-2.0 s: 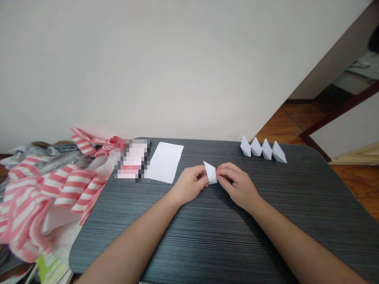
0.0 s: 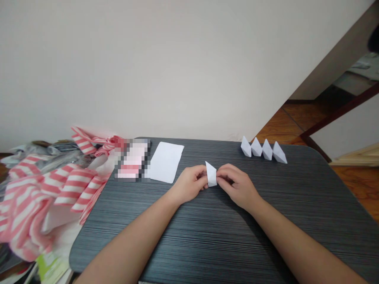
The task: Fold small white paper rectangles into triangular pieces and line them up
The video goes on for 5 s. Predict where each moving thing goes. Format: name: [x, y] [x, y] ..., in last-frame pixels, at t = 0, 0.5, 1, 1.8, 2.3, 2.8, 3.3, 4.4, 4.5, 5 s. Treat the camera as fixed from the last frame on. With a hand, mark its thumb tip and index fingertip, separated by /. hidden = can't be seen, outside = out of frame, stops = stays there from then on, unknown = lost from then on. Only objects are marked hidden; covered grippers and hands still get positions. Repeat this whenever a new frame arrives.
left hand: [210, 178]/[214, 179] [209, 177]/[214, 179] [209, 175]/[215, 178] [209, 174]/[213, 173] [209, 175]/[213, 174] [208, 175]/[215, 175] [210, 176]/[216, 171] [209, 177]/[215, 176] stops
right hand: [219, 178]/[215, 179] [220, 178]/[215, 177] [219, 176]/[215, 178] [223, 172]/[222, 173] [221, 177]/[215, 177] [220, 175]/[214, 176] [221, 176]/[213, 175] [219, 176]/[216, 177] stops

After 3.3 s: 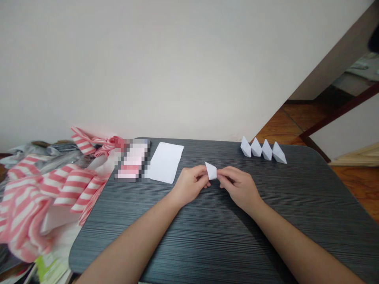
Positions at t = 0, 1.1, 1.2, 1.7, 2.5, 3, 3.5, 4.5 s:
folded white paper boat: [211, 171] [213, 172] [212, 172] [212, 173] [216, 174] [232, 149] [239, 146] [237, 146]
left hand: [210, 176]/[217, 172] [209, 177]/[216, 177] [210, 178]/[216, 175] [211, 178]/[216, 176] [208, 176]/[217, 174] [211, 174]/[216, 170] [211, 175]/[215, 176] [198, 166]/[201, 162]
right hand: [221, 176]/[213, 176] [219, 177]/[216, 177] [219, 177]/[216, 177] [219, 178]/[216, 178] [226, 178]/[219, 171] [239, 161]/[235, 159] [243, 155]/[241, 156] [227, 172]/[222, 167]

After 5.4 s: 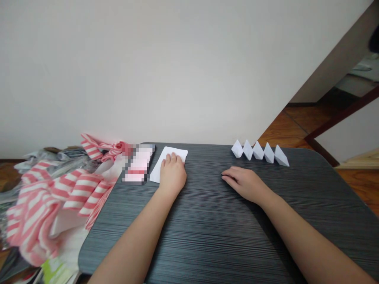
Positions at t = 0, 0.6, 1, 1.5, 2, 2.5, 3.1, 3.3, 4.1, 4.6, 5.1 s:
white paper sheet: [170, 164] [183, 161] [212, 165] [219, 173] [220, 175] [219, 179] [219, 182] [221, 181] [224, 176] stops
left hand: [184, 163]/[180, 158] [193, 163]/[195, 157] [202, 163]/[209, 159] [208, 167]/[211, 168] [207, 170]/[210, 171] [202, 164]/[206, 163] [211, 176]/[210, 165] [212, 174]/[210, 164] [210, 172]/[213, 178] stops
right hand: [226, 178]/[223, 177] [227, 178]/[222, 177] [224, 179]/[220, 168] [230, 173]/[224, 172] [233, 172]/[227, 165] [234, 174]/[226, 174] [230, 173]/[225, 165] [228, 175]/[225, 171] [230, 173]/[228, 167] [227, 177]/[225, 169] [227, 176]/[225, 172]

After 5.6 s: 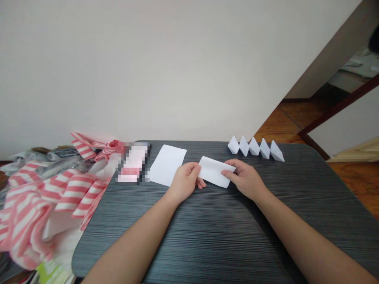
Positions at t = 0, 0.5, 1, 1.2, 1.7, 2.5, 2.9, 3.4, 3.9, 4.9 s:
white paper sheet: [216, 172] [216, 177] [225, 197] [225, 198] [226, 199] [223, 198] [220, 194] [218, 188] [218, 186] [212, 176]
left hand: [202, 166]/[205, 171] [204, 169]/[206, 176] [212, 181]/[210, 193] [212, 182]/[210, 194] [212, 182]/[212, 192] [210, 180]/[210, 190] [208, 177]/[207, 187] [206, 173]/[208, 181] [205, 171]/[208, 178] [199, 164]/[201, 169]
right hand: [223, 172]/[222, 166] [223, 175]/[221, 172] [220, 180]/[216, 180] [219, 182]/[216, 181] [220, 178]/[221, 183] [221, 176]/[223, 186] [221, 177]/[224, 187] [221, 178]/[225, 188] [222, 178]/[225, 187] [224, 173]/[224, 184]

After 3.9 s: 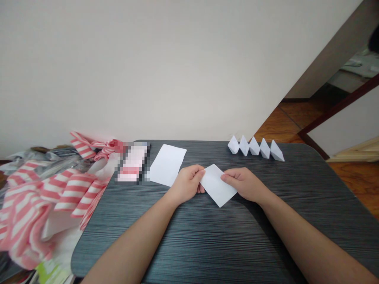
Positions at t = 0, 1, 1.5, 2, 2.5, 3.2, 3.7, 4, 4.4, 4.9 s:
white paper sheet: [218, 185] [212, 176] [211, 168] [213, 176] [214, 174] [213, 178] stops
left hand: [205, 171]/[208, 178] [199, 164]/[201, 168] [206, 169]/[206, 176] [205, 170]/[208, 173] [206, 171]/[209, 175] [201, 170]/[207, 171] [206, 169]/[207, 167] stops
right hand: [222, 177]/[226, 187] [224, 173]/[225, 184] [224, 170]/[222, 182] [222, 174]/[224, 181] [224, 171]/[223, 177] [226, 175]/[217, 175] [226, 171]/[217, 168] stops

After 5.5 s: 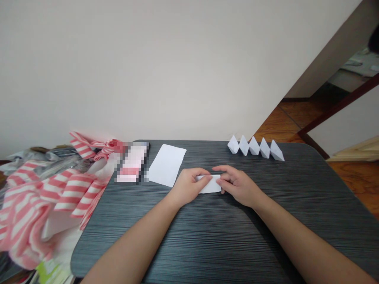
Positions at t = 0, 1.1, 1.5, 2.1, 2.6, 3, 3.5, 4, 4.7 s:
left hand: [211, 176]/[213, 178] [211, 178]/[213, 183] [212, 178]/[215, 183] [208, 174]/[208, 181] [204, 169]/[204, 176] [204, 170]/[206, 177] [206, 170]/[208, 173] stops
right hand: [218, 182]/[213, 171] [218, 178]/[221, 187] [218, 179]/[220, 188] [221, 176]/[224, 186] [223, 173]/[225, 184] [224, 172]/[226, 183] [223, 174]/[226, 187] [220, 179]/[222, 190] [220, 184]/[216, 182]

